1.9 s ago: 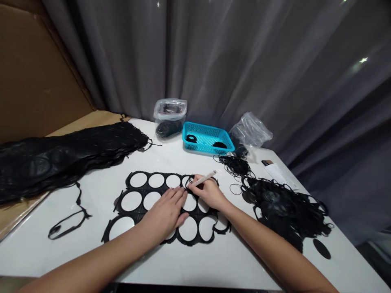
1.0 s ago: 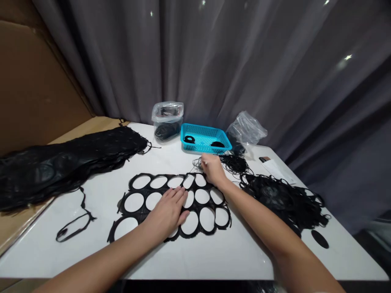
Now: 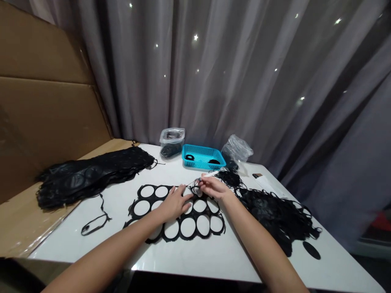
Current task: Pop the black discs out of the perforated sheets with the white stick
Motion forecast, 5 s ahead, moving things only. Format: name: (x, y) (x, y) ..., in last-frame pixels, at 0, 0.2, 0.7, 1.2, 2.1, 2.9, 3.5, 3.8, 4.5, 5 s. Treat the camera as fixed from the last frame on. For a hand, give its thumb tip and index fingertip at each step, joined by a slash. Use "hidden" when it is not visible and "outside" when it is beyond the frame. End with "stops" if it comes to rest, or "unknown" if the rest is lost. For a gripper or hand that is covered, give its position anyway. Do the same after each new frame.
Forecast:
white stick: (209, 175) (226, 175) (204, 201) (205, 203) (228, 177) (205, 228) (225, 187) (203, 205) (194, 238) (222, 181)
bunch of thin black rings: (197, 186) (213, 174) hidden hidden hidden hidden (213, 205) (191, 224) hidden hidden
left hand: (190, 204)/(194, 196) (190, 202)/(193, 194) (186, 233)/(186, 216) (185, 231)/(189, 217) (185, 230)/(188, 216) (189, 256)/(190, 239) (188, 263)/(199, 248) (181, 269)/(191, 251) (172, 264)/(179, 249) (172, 262)/(178, 252)
right hand: (201, 179)/(205, 177) (210, 167)/(215, 168) (189, 211)/(193, 213) (192, 211)/(196, 215) (216, 179)/(219, 183) (192, 234)/(195, 240) (210, 191)/(214, 194) (188, 212)/(193, 214) (179, 245)/(178, 252) (207, 184)/(211, 187)

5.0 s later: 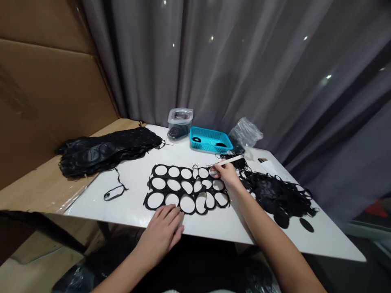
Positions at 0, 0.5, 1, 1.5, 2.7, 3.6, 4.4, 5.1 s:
white stick: (228, 160) (200, 177) (199, 182) (199, 183) (225, 154) (197, 171) (207, 152) (212, 152)
bunch of thin black rings: hidden hidden hidden hidden (211, 158) (189, 173) (193, 163) (198, 157)
left hand: (181, 223)/(187, 216) (185, 207)/(186, 197) (184, 206)/(186, 196) (183, 207)/(186, 195) (185, 192)/(188, 182) (183, 193)/(188, 182) (185, 182)/(186, 179) (173, 189)/(178, 182)
right hand: (213, 162)/(217, 165) (187, 187)/(192, 189) (187, 189)/(192, 191) (187, 190)/(191, 194) (208, 152)/(214, 153) (188, 177)/(191, 180) (192, 159)/(197, 159) unknown

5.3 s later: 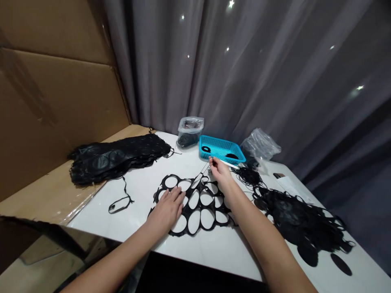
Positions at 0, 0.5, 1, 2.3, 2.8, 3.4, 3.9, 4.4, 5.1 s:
white stick: (226, 164) (217, 161) (195, 182) (183, 173) (181, 178) (201, 152) (188, 171) (201, 166) (180, 192)
bunch of thin black rings: (211, 167) (205, 169) (183, 186) (171, 181) (170, 183) (194, 159) (181, 183) (188, 178) hidden
left hand: (181, 203)/(186, 193) (181, 203)/(183, 194) (180, 203)/(183, 193) (173, 203)/(173, 192) (173, 203)/(173, 191) (172, 200)/(173, 192) (170, 201)/(172, 192) (165, 212)/(166, 201) (166, 231)/(168, 215)
right hand: (215, 155)/(218, 155) (203, 162)/(208, 164) (184, 187)/(187, 191) (171, 183)/(176, 184) (171, 186)/(175, 188) (190, 156)/(192, 158) (181, 178)/(185, 176) (185, 171)/(189, 171) (166, 203)/(168, 206)

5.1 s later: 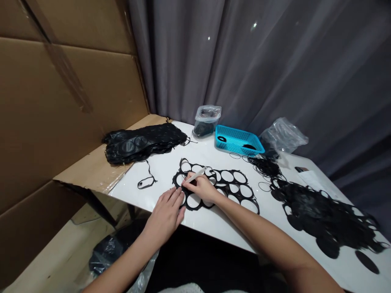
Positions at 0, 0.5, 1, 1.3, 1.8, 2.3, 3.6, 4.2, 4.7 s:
white stick: (196, 175) (207, 165) (217, 155) (209, 169) (205, 175) (240, 145) (205, 186) (203, 193) (225, 153)
black perforated sheet: (212, 188) (214, 185) (210, 185) (212, 185) (212, 185) (211, 181) (213, 185) (213, 185) (208, 181)
bunch of thin black rings: hidden hidden (205, 167) hidden hidden hidden (195, 188) (194, 188) (218, 155)
left hand: (184, 207)/(186, 194) (185, 206)/(187, 196) (189, 194)/(192, 189) (193, 198)/(195, 188) (192, 198)/(196, 187) (189, 187)/(190, 178) (190, 210)/(193, 198) (187, 210)/(194, 199) (186, 210)/(193, 199)
right hand: (184, 183)/(185, 186) (194, 165)/(197, 168) (201, 163)/(205, 164) (197, 179)/(200, 181) (195, 183)/(197, 187) (226, 147)/(230, 149) (194, 193)/(199, 196) (195, 197)/(195, 200) (218, 154)/(222, 157)

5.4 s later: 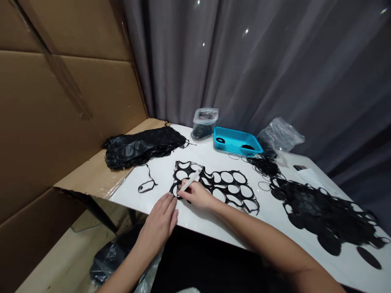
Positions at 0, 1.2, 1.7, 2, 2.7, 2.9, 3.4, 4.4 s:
white stick: (189, 181) (189, 187) (210, 165) (224, 151) (287, 210) (301, 220) (298, 227) (280, 216)
black perforated sheet: (213, 187) (216, 187) (214, 186) (207, 184) (222, 187) stops
bunch of thin black rings: hidden (179, 191) (198, 200) (214, 207) (265, 231) (277, 244) (272, 242) (248, 222)
left hand: (178, 211)/(180, 199) (175, 210)/(179, 198) (174, 210)/(178, 199) (174, 210)/(178, 199) (248, 215)/(250, 201) (258, 222)/(261, 209) (260, 233)/(257, 198) (235, 215)/(235, 214)
right hand: (179, 193)/(184, 195) (178, 194)/(183, 197) (183, 191)/(181, 195) (223, 148)/(223, 154) (268, 217)/(266, 214) (281, 227)/(278, 224) (279, 239)/(274, 234) (272, 219)/(268, 218)

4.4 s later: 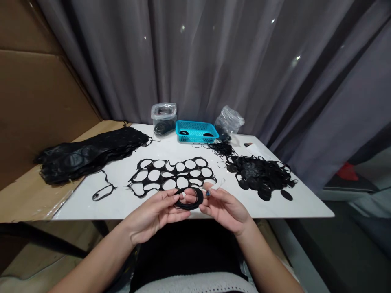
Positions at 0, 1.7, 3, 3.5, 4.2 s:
white stick: (216, 186) (199, 159) (271, 159) (268, 164) (249, 168)
black perforated sheet: (172, 175) (173, 167) (258, 159) (249, 164) (247, 173)
bunch of thin black rings: (189, 198) hidden (204, 132) (206, 136) (206, 136)
right hand: (208, 190)/(209, 191) (188, 164)/(185, 164) (256, 151)/(254, 155) (253, 156)/(252, 159) (245, 156)/(240, 159)

